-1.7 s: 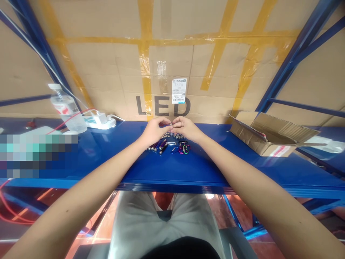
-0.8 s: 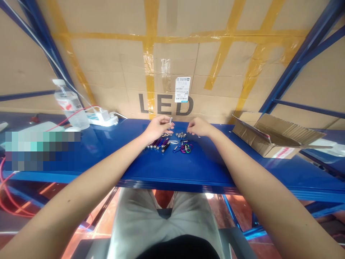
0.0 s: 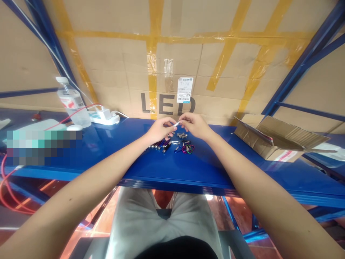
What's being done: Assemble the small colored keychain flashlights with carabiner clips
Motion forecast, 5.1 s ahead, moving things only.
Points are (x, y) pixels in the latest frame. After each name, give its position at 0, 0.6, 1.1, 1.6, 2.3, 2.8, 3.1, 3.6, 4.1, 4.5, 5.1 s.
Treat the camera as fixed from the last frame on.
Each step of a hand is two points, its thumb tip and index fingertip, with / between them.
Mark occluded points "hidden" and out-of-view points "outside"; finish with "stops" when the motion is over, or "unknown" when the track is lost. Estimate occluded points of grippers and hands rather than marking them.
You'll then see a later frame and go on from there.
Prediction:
silver mini flashlight: (176, 124) (174, 125) (173, 125) (174, 124) (175, 123) (174, 123) (174, 123) (174, 123) (173, 122) (162, 118) (166, 121)
silver carabiner clip: (175, 142) (175, 142) (175, 142) (175, 142) (175, 142) (175, 142) (175, 142) (175, 142) (175, 142) (173, 142) (180, 123)
small silver end cap with ring: (179, 122) (178, 123) (178, 124) (178, 124) (178, 123) (178, 122) (178, 123) (177, 123) (177, 122) (165, 117) (170, 119)
left hand: (178, 128)/(177, 126) (176, 125)/(174, 130) (174, 127)/(173, 129) (174, 124)/(174, 129) (173, 122)/(175, 126) (175, 123)/(176, 123) (173, 122)/(174, 126) (170, 124)/(172, 126) (169, 122)/(171, 123) (164, 120)/(166, 119) (170, 121)/(171, 120)
right hand: (181, 122)/(180, 124) (179, 124)/(179, 125) (176, 124)/(180, 126) (175, 124)/(180, 127) (175, 122)/(184, 125) (177, 122)/(181, 124) (176, 123)/(182, 124) (177, 125)/(180, 123) (177, 121)/(179, 122) (176, 142)/(177, 141) (179, 126)/(178, 125)

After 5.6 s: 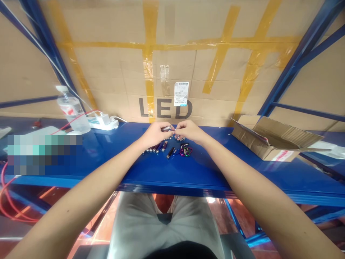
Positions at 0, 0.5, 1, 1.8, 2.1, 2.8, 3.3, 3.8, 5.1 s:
left hand: (174, 132)/(174, 133) (171, 127)/(169, 128) (170, 128)/(170, 131) (169, 128)/(169, 128) (170, 130)/(170, 131) (171, 131)/(169, 130) (167, 128)/(167, 128) (167, 131)/(171, 128) (150, 109)/(173, 118)
right hand: (173, 134)/(177, 134) (174, 129)/(172, 130) (172, 130)/(175, 132) (174, 131)/(175, 133) (176, 130)/(175, 134) (177, 129)/(176, 135) (176, 129)/(177, 134) (171, 134)/(172, 133) (170, 132)/(161, 130)

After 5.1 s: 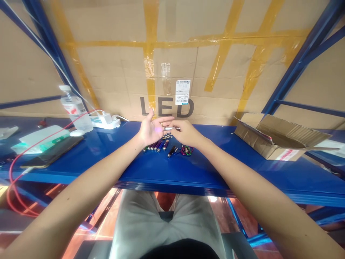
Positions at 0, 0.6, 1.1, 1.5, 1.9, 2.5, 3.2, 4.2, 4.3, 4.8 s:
left hand: (151, 107)/(174, 117) (152, 108)/(173, 117) (152, 108)/(173, 117) (152, 108)/(173, 117) (153, 108)/(173, 117) (153, 108)/(173, 117) (152, 108)/(174, 117) (154, 107)/(174, 118) (155, 106)/(174, 119) (164, 111)/(174, 121)
right hand: (171, 130)/(162, 128) (170, 130)/(163, 128) (172, 130)/(163, 128) (171, 130)/(163, 128) (171, 130)/(162, 129) (170, 130)/(162, 128) (170, 132)/(162, 130) (174, 130)/(168, 131) (175, 130)/(167, 130) (174, 129)/(171, 129)

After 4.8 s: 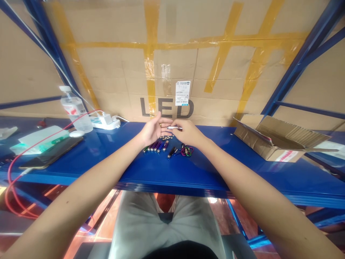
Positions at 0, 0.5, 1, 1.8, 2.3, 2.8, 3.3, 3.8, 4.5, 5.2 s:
silver mini flashlight: (172, 127) (170, 124) (168, 127) (162, 127) (164, 127) (164, 127) (164, 127) hidden hidden hidden
silver carabiner clip: hidden (180, 126) (176, 127) (170, 128) (170, 128) (170, 128) (170, 128) hidden hidden hidden
black mini flashlight: (171, 153) (171, 153) (171, 153) (171, 153) (171, 153) (171, 153) (171, 151) (172, 135) (173, 133) (176, 135)
small silver end cap with ring: hidden (176, 125) (173, 127) (167, 127) (168, 127) (168, 127) (168, 127) hidden hidden hidden
small silver end cap with ring: hidden hidden hidden hidden hidden hidden (169, 155) (172, 145) (176, 133) (182, 137)
left hand: (164, 112)/(174, 122) (166, 124)/(165, 123) (165, 125)/(163, 126) (159, 128)/(158, 128) (150, 139)/(150, 134) (151, 149)/(149, 144) (171, 154)/(174, 145) (172, 142)/(176, 135) (176, 135)/(177, 136) (178, 139)/(178, 139)
right hand: (174, 130)/(171, 130) (179, 127)/(179, 124) (179, 127)/(178, 127) (182, 124)/(182, 131) (181, 126)/(184, 133) (186, 124)/(185, 133) (182, 131)/(185, 136) (190, 142)/(190, 141) (188, 147)/(188, 144) (190, 145)/(191, 144)

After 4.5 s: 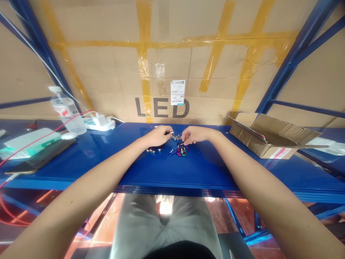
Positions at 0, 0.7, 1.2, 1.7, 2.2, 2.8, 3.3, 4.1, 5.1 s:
black mini flashlight: (168, 133) (172, 135) (167, 127) (166, 127) (169, 129) (170, 131) (173, 133) (179, 139) (177, 137)
small silver end cap with ring: (172, 133) (178, 137) (178, 132) (177, 130) (177, 131) (176, 132) (177, 134) hidden hidden
left hand: (172, 135)/(173, 136) (174, 139)/(174, 139) (176, 132)/(173, 130) (174, 130)/(175, 129) (175, 132)/(178, 130) (174, 132)/(177, 131) (175, 135)/(177, 137) (165, 126)/(164, 125) (168, 131)/(168, 128)
right hand: (184, 147)/(184, 143) (186, 145)/(187, 144) (180, 136)/(178, 133) (177, 132)/(180, 132) (177, 134)/(181, 134) (177, 136)/(181, 134) (177, 137)/(181, 135) (180, 143)/(179, 138) (180, 140)/(179, 138)

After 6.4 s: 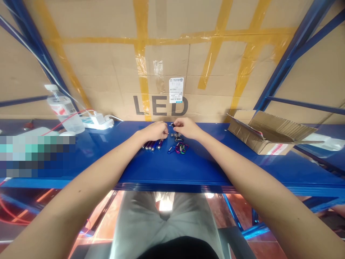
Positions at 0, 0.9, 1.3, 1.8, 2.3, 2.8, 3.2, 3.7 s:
left hand: (166, 136)/(165, 139) (170, 128)/(168, 127) (172, 127)/(172, 125) (173, 127)/(174, 127) (176, 128)/(176, 129) (173, 127)/(175, 127) (173, 124)/(175, 126) (166, 123)/(167, 121)
right hand: (174, 129)/(173, 128) (173, 129)/(173, 128) (173, 131)/(170, 128) (173, 130)/(171, 128) (174, 129)/(172, 129) (175, 128)/(173, 126) (174, 127)/(172, 123) (175, 124)/(174, 120)

